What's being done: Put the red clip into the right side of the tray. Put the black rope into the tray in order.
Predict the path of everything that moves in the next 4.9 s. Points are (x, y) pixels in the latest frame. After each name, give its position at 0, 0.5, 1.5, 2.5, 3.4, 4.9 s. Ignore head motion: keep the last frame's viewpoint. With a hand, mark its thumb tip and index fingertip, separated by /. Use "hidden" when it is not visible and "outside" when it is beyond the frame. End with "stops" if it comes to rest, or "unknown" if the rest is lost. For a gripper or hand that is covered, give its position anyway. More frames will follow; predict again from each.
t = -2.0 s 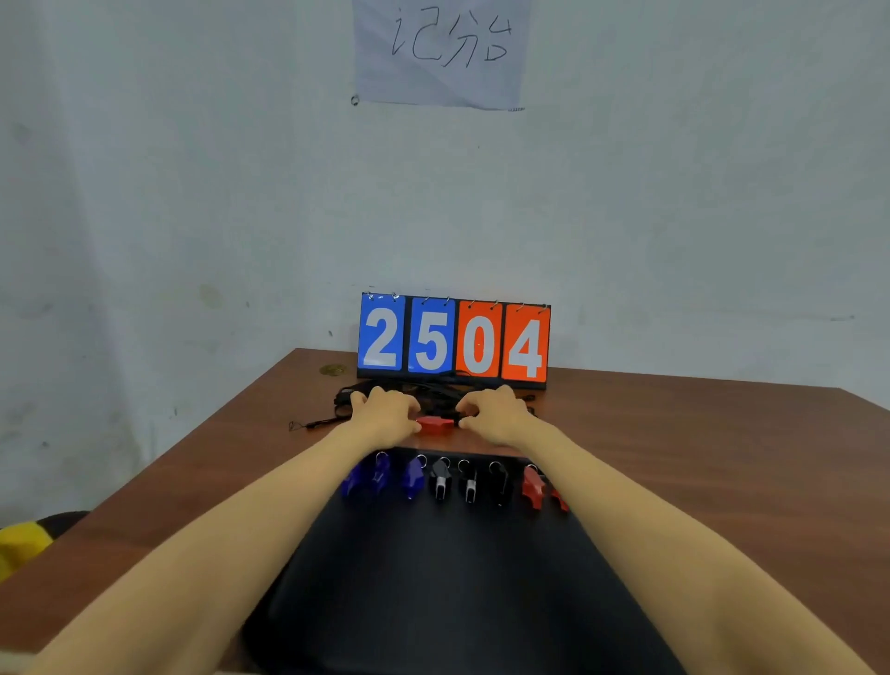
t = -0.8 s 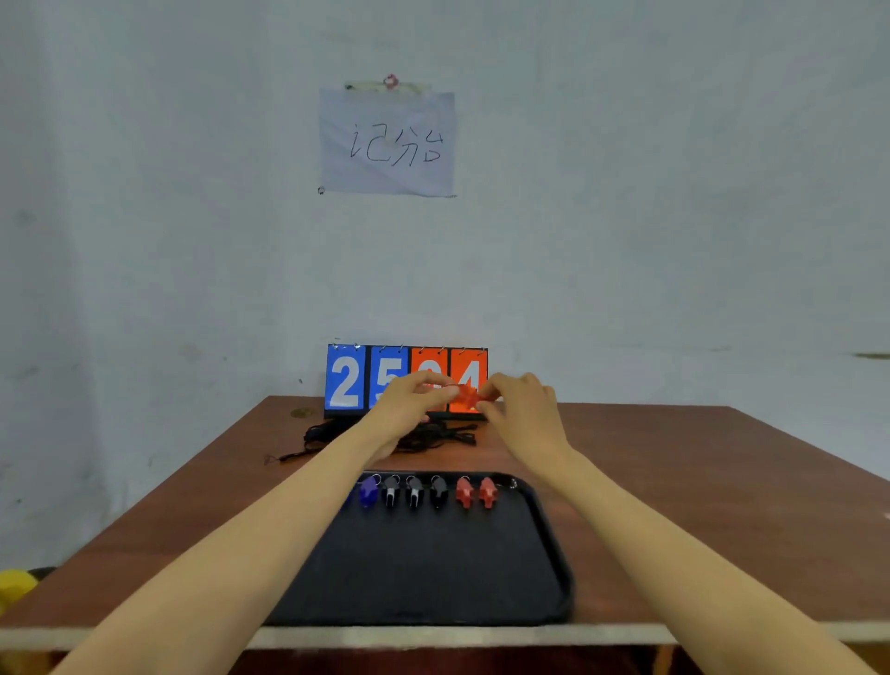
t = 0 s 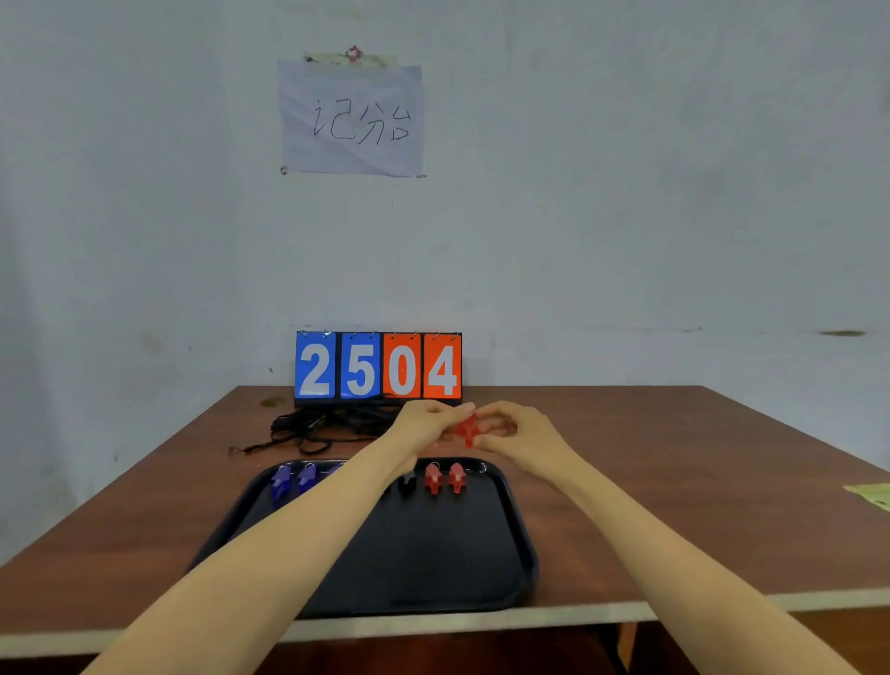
red whistle-shaped clip: (467, 429) (474, 448) (476, 474) stops
left hand: (475, 403)/(471, 417) (479, 425)/(471, 440) (456, 477)/(462, 464) (374, 424)/(375, 420) (370, 406)/(370, 411) (367, 390)/(365, 394)
right hand: (470, 438)/(469, 415) (471, 454)/(480, 447) (475, 474)/(489, 476) (408, 416)/(414, 416) (433, 363)/(430, 369) (433, 409)/(436, 385)

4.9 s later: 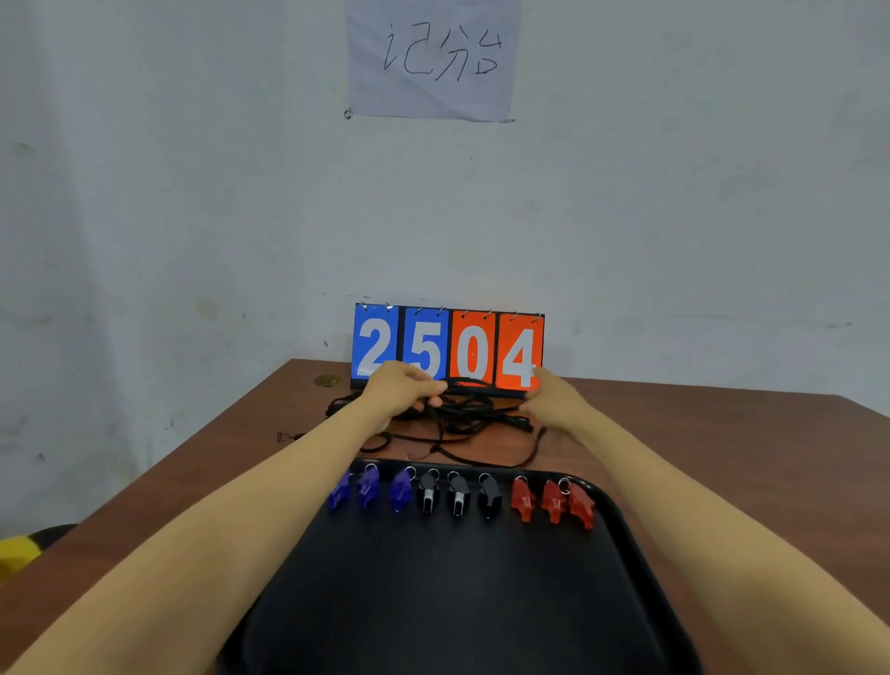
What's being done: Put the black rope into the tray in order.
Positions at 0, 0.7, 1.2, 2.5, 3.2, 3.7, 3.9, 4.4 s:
black rope: (473, 390) (478, 385) (461, 395) (504, 333) (469, 486) (460, 590) (456, 597) (467, 596)
left hand: (444, 382)/(440, 386) (457, 397)/(465, 390) (461, 363)/(464, 372) (408, 325)/(413, 335) (307, 496)/(321, 481) (267, 538)/(294, 541) (273, 556)/(292, 553) (307, 577)/(322, 564)
right hand: (521, 410)/(523, 378) (492, 370)/(484, 375) (495, 373)/(495, 345) (645, 324)/(629, 323) (648, 490)/(647, 501) (643, 591)/(640, 602) (641, 600)/(639, 603) (658, 603)/(624, 596)

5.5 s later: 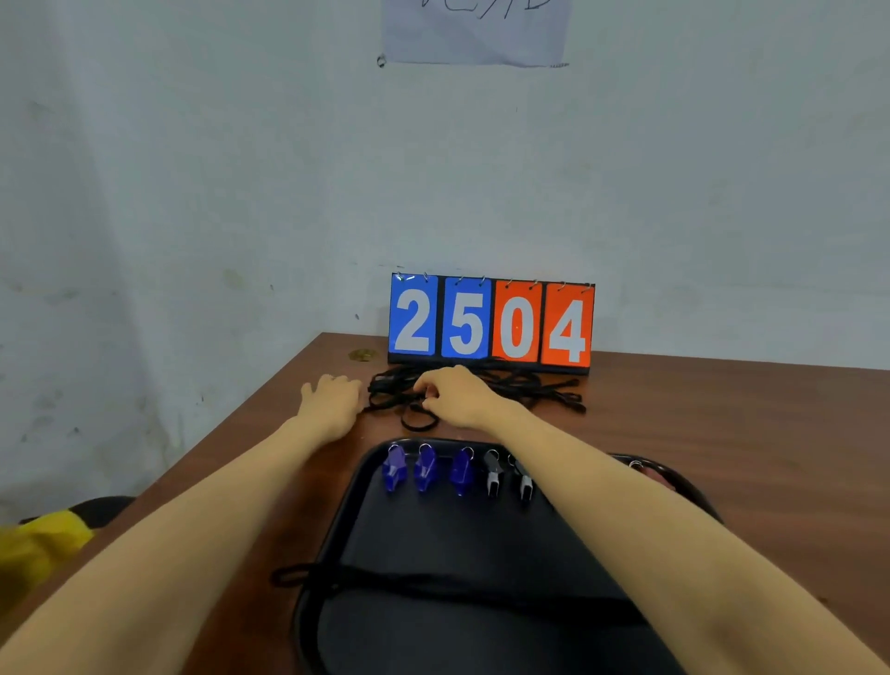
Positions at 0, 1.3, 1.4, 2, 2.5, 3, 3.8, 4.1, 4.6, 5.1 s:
black rope: (389, 404) (533, 309) (534, 308) (550, 365) (542, 506) (531, 571) (542, 584) (517, 586) stops
left hand: (356, 396)/(358, 405) (483, 330)/(484, 346) (468, 331)/(467, 350) (399, 362)/(392, 365) (350, 479)/(348, 484) (319, 526)/(318, 532) (355, 568)/(368, 563) (430, 532)/(423, 508) (398, 402)/(405, 396) (413, 390)/(417, 394)
right hand: (425, 400)/(415, 385) (631, 271)/(618, 273) (663, 269)/(649, 268) (715, 370)/(712, 367) (772, 516)/(778, 537) (758, 588)/(771, 596) (753, 609)/(729, 588) (641, 556)/(629, 530) (479, 405)/(471, 387) (467, 408)/(466, 407)

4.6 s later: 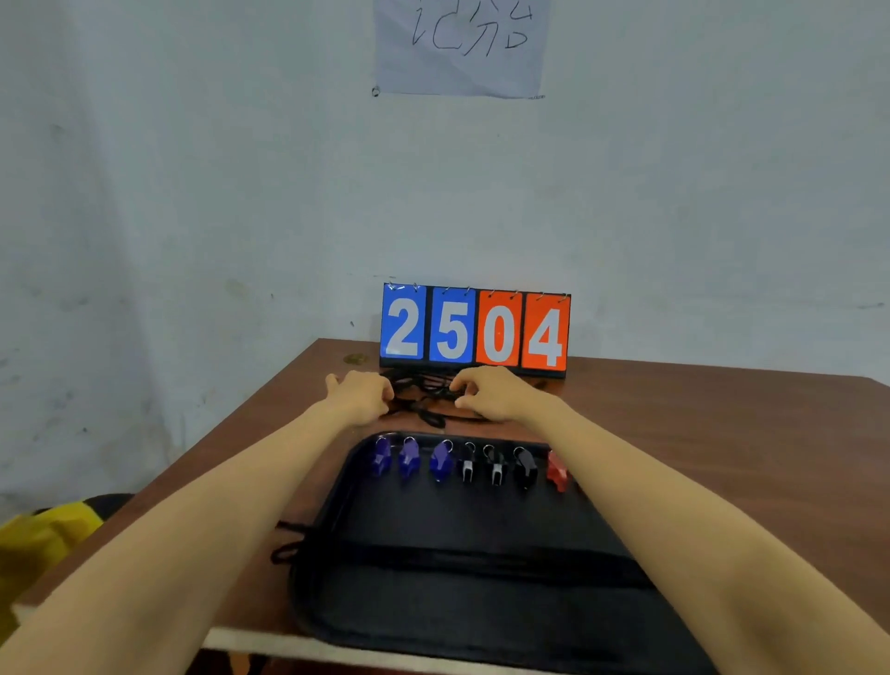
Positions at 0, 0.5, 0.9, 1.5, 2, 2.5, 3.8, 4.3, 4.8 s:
black rope: hidden (421, 411) (429, 357) (492, 317) (539, 283) (518, 454) (512, 552) (492, 557) (492, 557)
left hand: (386, 400)/(393, 394) (400, 390)/(404, 393) (425, 348)/(424, 354) (438, 345)/(435, 355) (416, 272)/(422, 274) (365, 440)/(363, 442) (367, 543)/(379, 536) (411, 523)/(406, 490) (419, 401)/(421, 398)
right hand: (457, 402)/(451, 387) (449, 406)/(448, 406) (441, 348)/(439, 331) (591, 265)/(583, 273) (673, 295)/(657, 297) (688, 465)/(687, 466) (670, 570)/(652, 552) (625, 546)/(617, 528) (504, 412)/(500, 404)

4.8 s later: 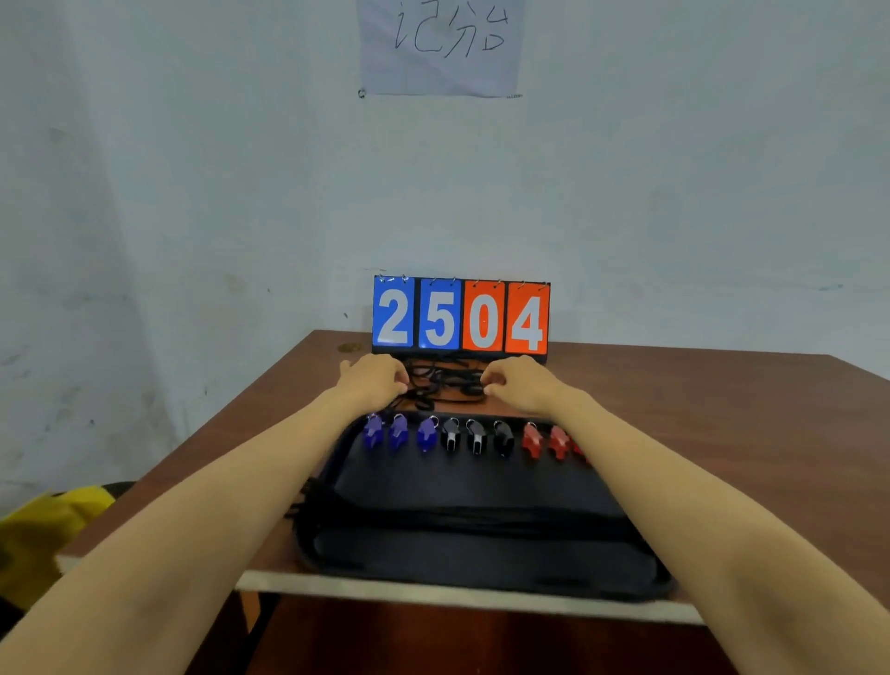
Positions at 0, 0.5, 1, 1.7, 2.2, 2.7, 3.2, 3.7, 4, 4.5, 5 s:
black rope: hidden (429, 382) (445, 341) (488, 295) (475, 377) (475, 488) (477, 500) (453, 510) stops
black rope: hidden hidden hidden hidden hidden hidden hidden hidden hidden (385, 397) (407, 368)
left hand: (407, 381)/(409, 379) (423, 385)/(418, 385) (435, 332)/(435, 336) (360, 308)/(371, 306) (340, 376)/(342, 376) (320, 466)/(312, 474) (327, 482)/(320, 473) (376, 464)/(368, 460) (381, 395)/(374, 395) (358, 398)/(356, 388) (386, 346)/(384, 352)
right hand: (484, 388)/(481, 382) (443, 380)/(437, 369) (452, 333)/(451, 339) (622, 280)/(609, 290) (622, 379)/(620, 385) (648, 495)/(654, 499) (651, 520)/(660, 521) (542, 504)/(544, 487) (458, 415)/(456, 410) (411, 373)/(407, 367) (434, 363)/(430, 355)

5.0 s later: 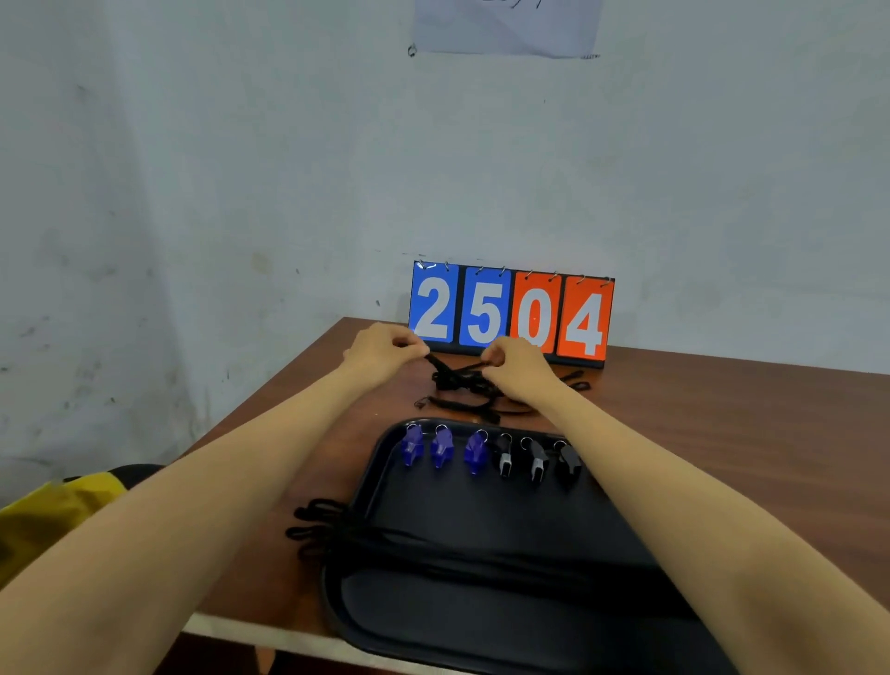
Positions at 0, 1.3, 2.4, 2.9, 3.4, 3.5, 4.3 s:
black rope: (452, 372) (572, 307) (569, 523) (556, 571) (553, 567) (555, 569) (557, 582)
left hand: (431, 345)/(429, 352) (478, 304)/(474, 309) (376, 489)/(371, 492) (355, 505)/(359, 515) (399, 535)/(404, 499) (399, 545)/(407, 510) (472, 500)/(467, 473)
right hand: (484, 368)/(479, 358) (692, 297)/(679, 298) (815, 557)/(809, 556) (800, 604)/(788, 602) (750, 620)/(725, 554) (741, 625)/(713, 558) (649, 519)/(621, 490)

